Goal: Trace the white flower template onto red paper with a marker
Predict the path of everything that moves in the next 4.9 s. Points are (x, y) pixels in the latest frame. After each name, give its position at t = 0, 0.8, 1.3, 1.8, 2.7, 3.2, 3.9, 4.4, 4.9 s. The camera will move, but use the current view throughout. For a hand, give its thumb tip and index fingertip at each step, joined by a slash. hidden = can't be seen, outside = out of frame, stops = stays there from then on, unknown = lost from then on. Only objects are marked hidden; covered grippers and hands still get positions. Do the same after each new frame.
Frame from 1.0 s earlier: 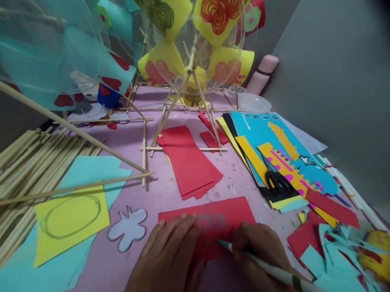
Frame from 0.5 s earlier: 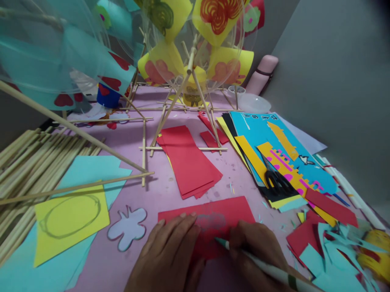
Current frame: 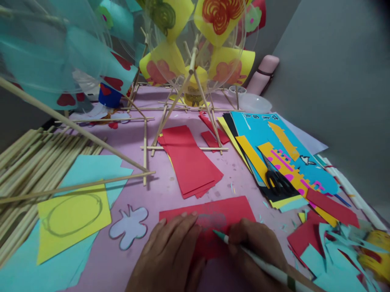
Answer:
white marker with green tip: (263, 264) (253, 265) (252, 265) (254, 268) (265, 267) (266, 265) (268, 261) (270, 260) (272, 263)
right hand: (236, 242)/(238, 258) (229, 243)/(230, 256) (227, 246)/(231, 259) (228, 252)/(230, 269) (238, 251)/(234, 264) (242, 247)/(237, 260) (239, 239)/(244, 254) (241, 241)/(249, 256) (246, 242)/(246, 259)

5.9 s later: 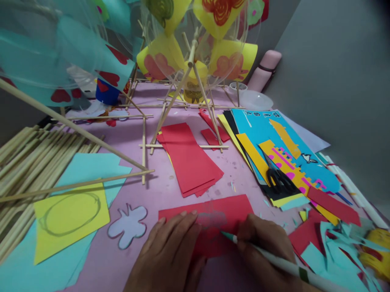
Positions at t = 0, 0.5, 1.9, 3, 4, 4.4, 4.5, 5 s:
white marker with green tip: (274, 260) (270, 260) (256, 264) (267, 264) (269, 265) (269, 267) (269, 267) (261, 264)
right hand: (246, 242)/(250, 257) (244, 238)/(246, 252) (230, 243)/(231, 258) (244, 241)/(244, 256) (245, 242)/(243, 256) (246, 247)/(242, 257) (246, 246)/(243, 257) (235, 241)/(232, 251)

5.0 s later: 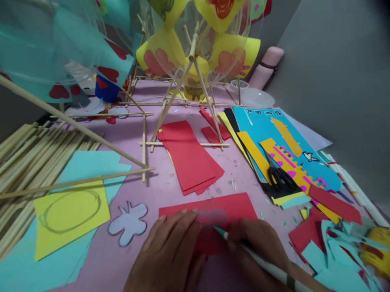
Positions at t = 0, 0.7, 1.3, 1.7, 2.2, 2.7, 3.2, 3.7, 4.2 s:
white marker with green tip: (262, 262) (263, 264) (266, 263) (266, 262) (269, 263) (271, 263) (263, 263) (267, 263) (268, 261)
right hand: (236, 238)/(233, 249) (241, 246)/(237, 260) (243, 241)/(237, 253) (238, 236)/(237, 252) (243, 238)/(244, 256) (244, 241)/(241, 254) (237, 239)/(235, 255) (244, 243)/(236, 254) (241, 238)/(240, 252)

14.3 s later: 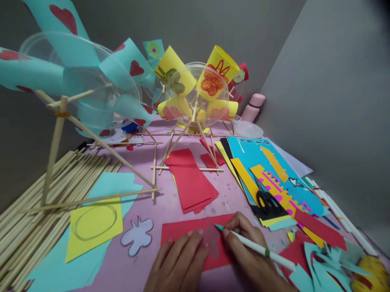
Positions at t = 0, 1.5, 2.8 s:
white marker with green tip: (253, 246) (249, 251) (255, 226)
left hand: (212, 289)/(205, 245) (212, 281)/(205, 240) (206, 279)/(209, 243)
right hand: (224, 232)/(228, 240) (220, 235)/(223, 243) (227, 221)/(232, 228)

